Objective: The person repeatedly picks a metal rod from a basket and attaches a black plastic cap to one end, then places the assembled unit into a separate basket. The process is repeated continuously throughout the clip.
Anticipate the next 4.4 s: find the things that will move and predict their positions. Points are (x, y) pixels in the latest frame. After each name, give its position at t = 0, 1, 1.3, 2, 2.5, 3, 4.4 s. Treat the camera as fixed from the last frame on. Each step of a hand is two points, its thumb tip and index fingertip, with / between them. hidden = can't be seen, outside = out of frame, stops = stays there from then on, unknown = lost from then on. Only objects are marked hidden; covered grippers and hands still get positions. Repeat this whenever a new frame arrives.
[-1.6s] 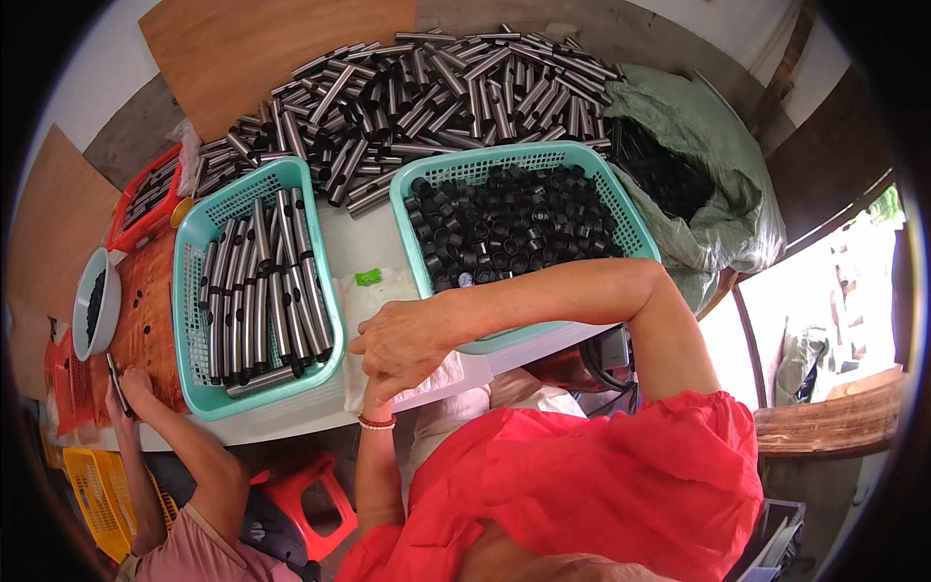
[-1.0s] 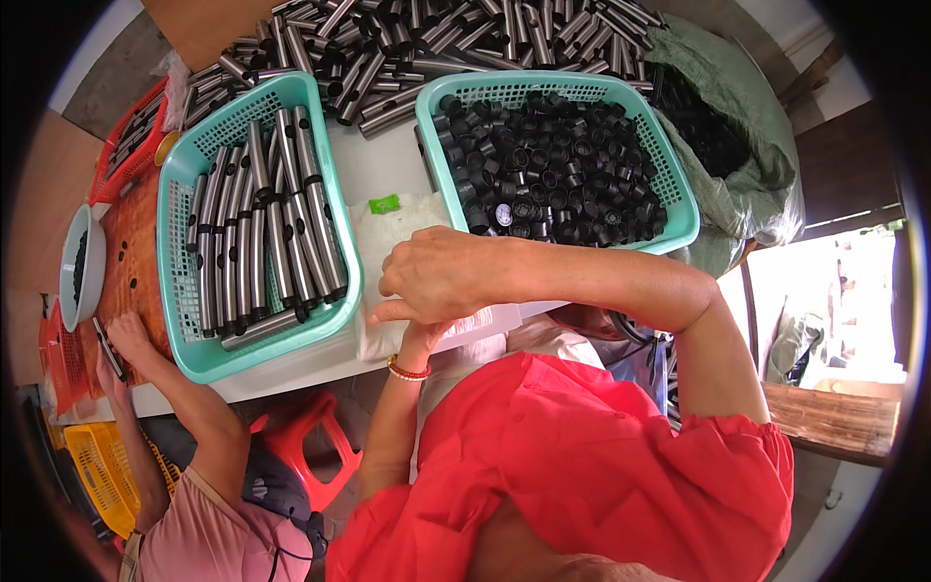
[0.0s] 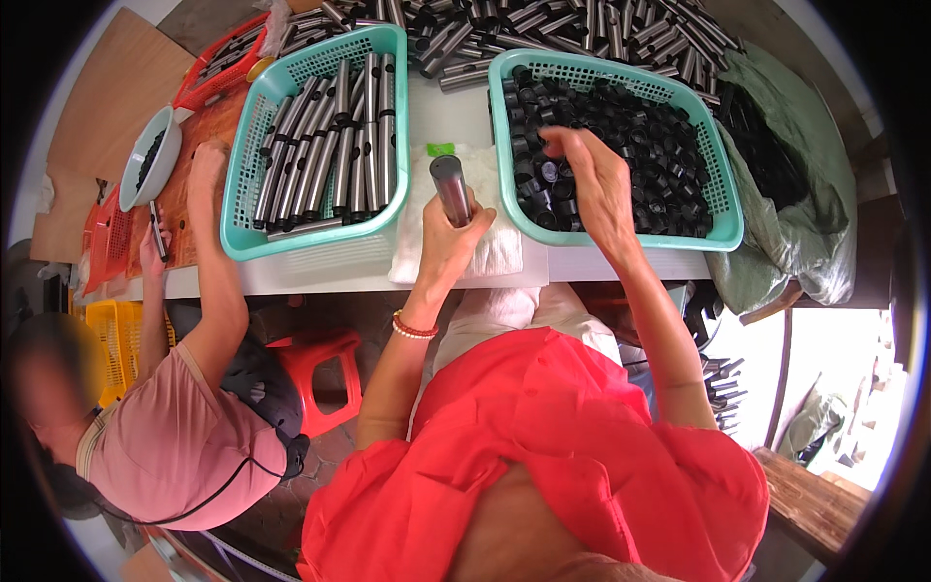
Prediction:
steel tube with black ends: (451, 191) (295, 166) stops
long black plastic insert: hidden hidden hidden hidden (778, 163) (706, 151) (658, 201)
left hand: (490, 213)/(472, 220) (314, 157)/(289, 135) (482, 177)/(480, 160) (517, 193)/(517, 180) (514, 197)/(518, 188) (525, 195)/(522, 179) (526, 93)/(519, 84)
right hand: (571, 138)/(550, 133) (568, 187)/(571, 189) (574, 197)/(576, 189) (748, 167)/(757, 170) (801, 183)/(793, 190) (746, 168)/(728, 165) (689, 168)/(639, 156)

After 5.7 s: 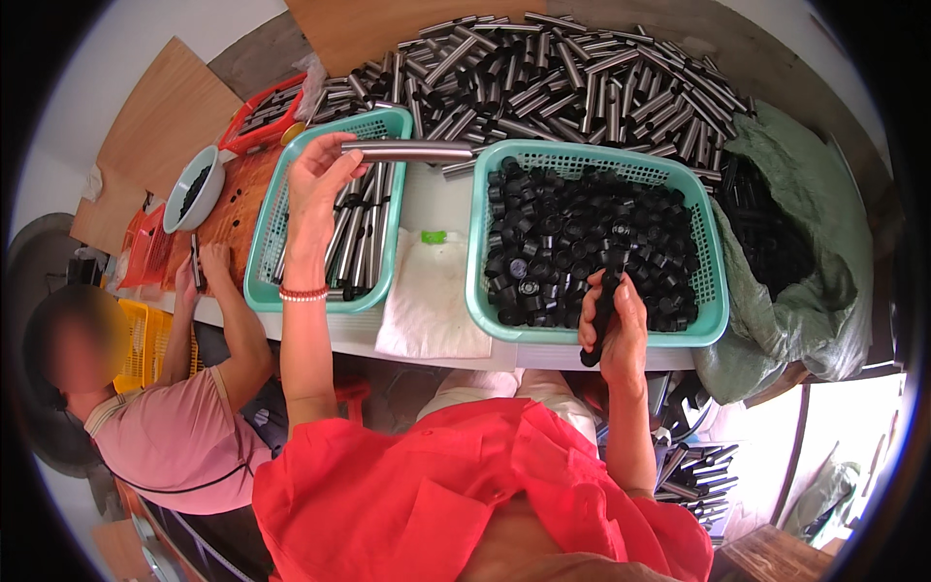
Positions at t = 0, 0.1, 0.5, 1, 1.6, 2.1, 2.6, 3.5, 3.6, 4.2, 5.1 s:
long black plastic insert: (607, 295) (601, 299) (554, 351) (520, 365) (549, 329) (554, 335) (552, 348) (519, 381) stops
steel tube with oval hole: (409, 151) (404, 186) (424, 287) (445, 290) (475, 356) (482, 348) (457, 298) (463, 283) (463, 283) (475, 291) (483, 295)
left hand: (355, 153)/(353, 139) (342, 179)/(347, 158) (391, 237)/(425, 214) (412, 244)/(448, 233) (487, 335)/(497, 311) (465, 319)/(498, 318) (444, 287)/(467, 275) (483, 274)/(481, 271) (483, 273)/(481, 273) (504, 281)/(503, 280) (505, 286)/(505, 287)
right hand: (625, 284)/(596, 281) (619, 283)/(591, 280) (566, 328)/(533, 320) (529, 353)/(505, 372) (552, 321)/(523, 319) (565, 313)/(532, 322) (567, 324)/(529, 335) (521, 370)/(512, 388) (521, 370)/(513, 388) (520, 357)/(507, 378) (520, 365)/(515, 382)

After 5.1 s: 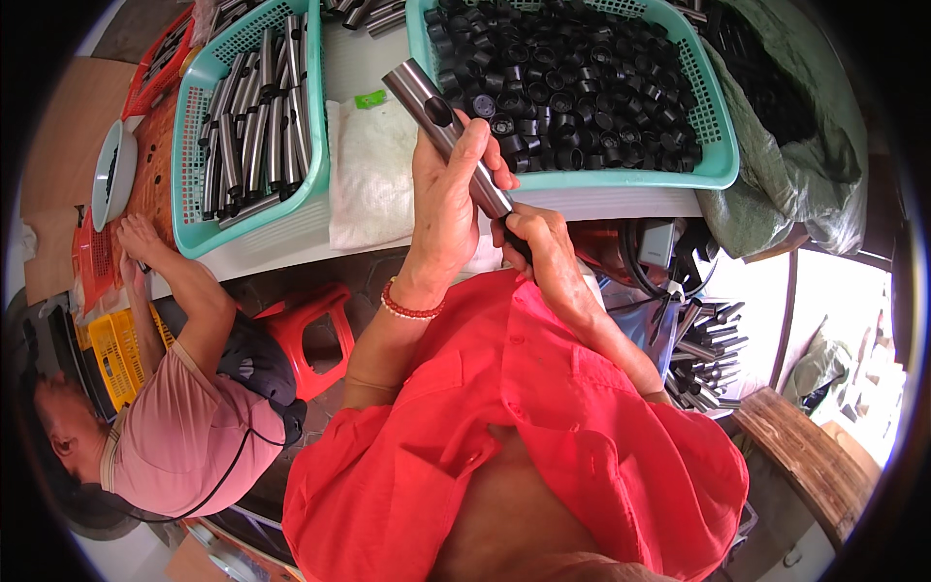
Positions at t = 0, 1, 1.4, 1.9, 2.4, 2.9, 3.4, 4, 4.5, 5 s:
long black plastic insert: (516, 240) (499, 182) (518, 187) (551, 204) (553, 203) (572, 225) (576, 205) (554, 162) (545, 173) (547, 174)
steel tube with oval hole: (448, 140) (368, 125) (389, 121) (451, 131) (450, 129) (479, 145) (494, 136) (458, 114) (435, 137) (445, 137)
left hand: (477, 122)/(476, 126) (370, 96)/(393, 110) (398, 88)/(421, 99) (450, 99)/(474, 118) (439, 127)/(469, 103) (447, 122)/(482, 117) (464, 114)/(499, 112) (483, 118)/(470, 87) (495, 134)/(473, 127) (487, 129)/(473, 125)
right hand: (513, 225)/(509, 247) (660, 308)/(646, 147) (668, 289)/(652, 116) (603, 226)/(587, 92) (611, 179)/(567, 153) (665, 220)/(628, 107) (662, 214)/(623, 73) (555, 176)/(562, 148) (566, 166)/(544, 162) (552, 186)/(547, 157)

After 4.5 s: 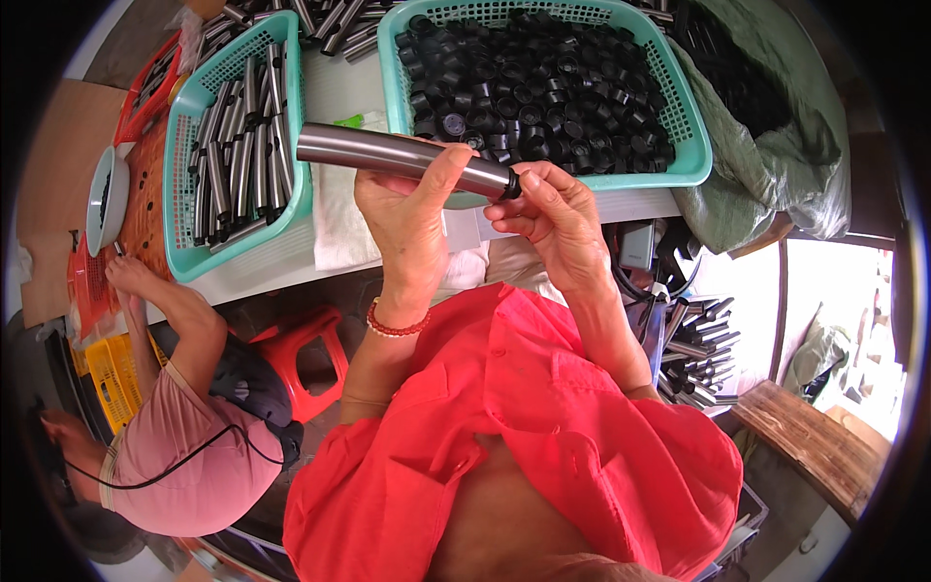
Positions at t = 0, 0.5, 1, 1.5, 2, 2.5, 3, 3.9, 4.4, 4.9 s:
long black plastic insert: (511, 183) (513, 185) (373, 136) (376, 176) (380, 209) (405, 210) (347, 165) hidden hidden hidden
steel tube with oval hole: (403, 157) (412, 156) (267, 138) (354, 157) (294, 179) (321, 183) (271, 200) (364, 174) (374, 171) (375, 170)
black plastic cap: hidden hidden hidden hidden hidden hidden hidden (575, 60) (427, 100) (343, 148)
left hand: (459, 150)/(438, 145) (450, 146)/(439, 143) (330, 124)/(314, 111) (382, 168)/(369, 157) (330, 157)/(303, 168) (339, 167)/(336, 169) (328, 176)/(299, 157) (389, 188)/(378, 172) stops
right hand: (531, 175)/(511, 173) (518, 195)/(514, 169) (545, 188)/(540, 160) (537, 176)/(530, 165) (481, 204)/(473, 199) (417, 240)/(424, 209) (466, 217)/(467, 199) (574, 71)/(564, 47) (435, 119)/(416, 89) (356, 157)/(330, 136)

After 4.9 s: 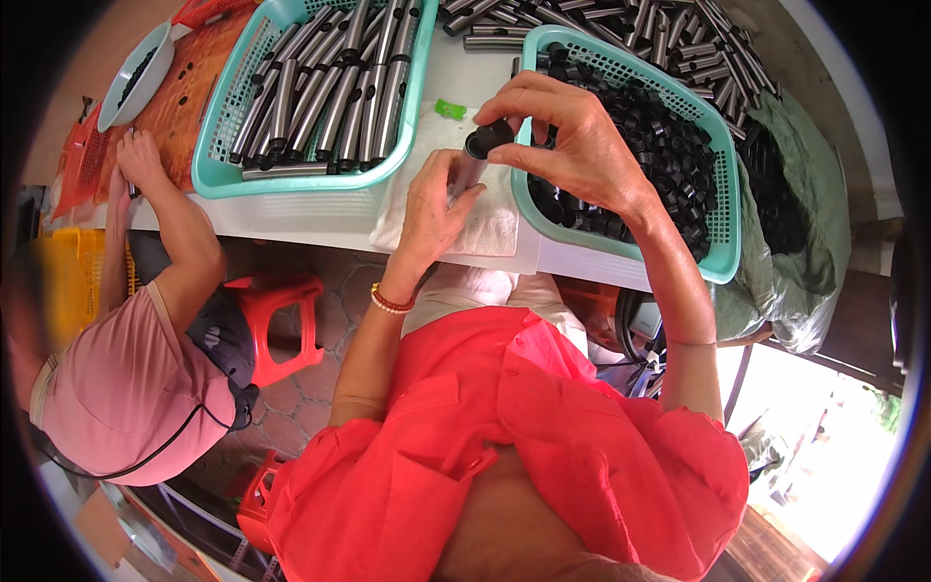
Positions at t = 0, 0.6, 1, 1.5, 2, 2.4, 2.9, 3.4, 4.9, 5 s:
black plastic cap: (493, 138) (484, 144) (485, 143) (491, 150) hidden hidden hidden hidden hidden (468, 145)
left hand: (479, 189)/(465, 168) (485, 187)/(463, 175) (482, 189)/(467, 170) (483, 191)/(471, 167) (471, 192)/(466, 172) (474, 174)/(475, 161) (496, 173)/(489, 168) (477, 174)/(476, 155) (482, 170)/(477, 168) (493, 167)/(484, 170)
right hand: (500, 154)/(488, 120) (484, 171)/(471, 131) (472, 175)/(491, 130) (444, 126)/(470, 108) (391, 195)/(437, 177) (392, 172)/(450, 172) (401, 132)/(440, 152) (395, 197)/(441, 182) (390, 132)/(422, 157) (415, 93)/(433, 129)

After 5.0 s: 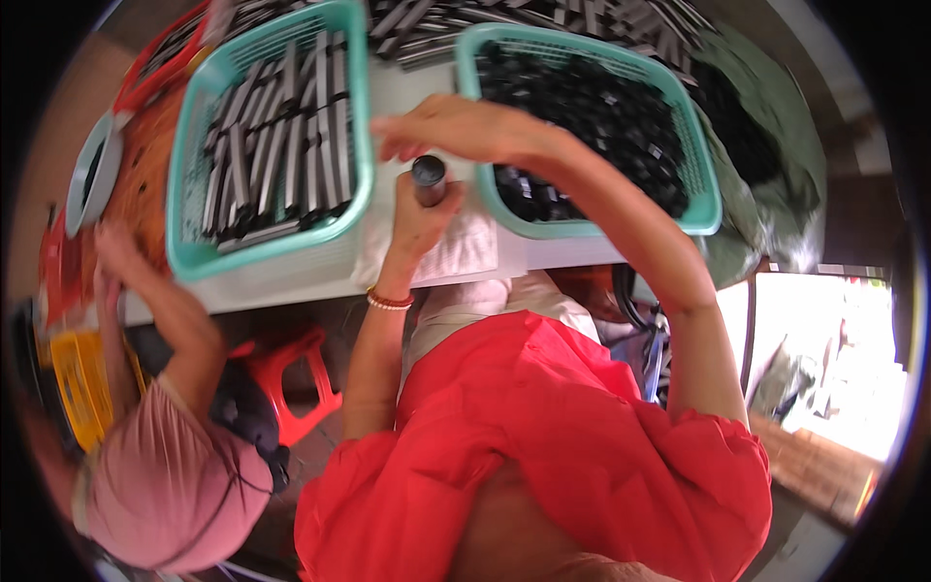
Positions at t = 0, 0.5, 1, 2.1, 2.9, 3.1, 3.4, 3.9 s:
steel tube with oval hole: (429, 186) hidden hidden (367, 199) (251, 101) hidden hidden hidden
black plastic cap: (428, 169) hidden hidden (335, 156) hidden hidden hidden hidden
left hand: (458, 183)/(450, 188) (465, 212)/(459, 220) (462, 244)/(454, 247) (398, 210)/(389, 183) (272, 82)/(256, 78) (278, 78)/(262, 73) (271, 88)/(261, 79) (262, 164)/(269, 151)
right hand: (363, 136)/(390, 164) (367, 234)/(415, 217) (369, 237)/(419, 227) (608, 158)/(587, 118) (587, 201)/(604, 176) (617, 200)/(625, 181) (738, 169)/(741, 163) (739, 144)/(741, 135)

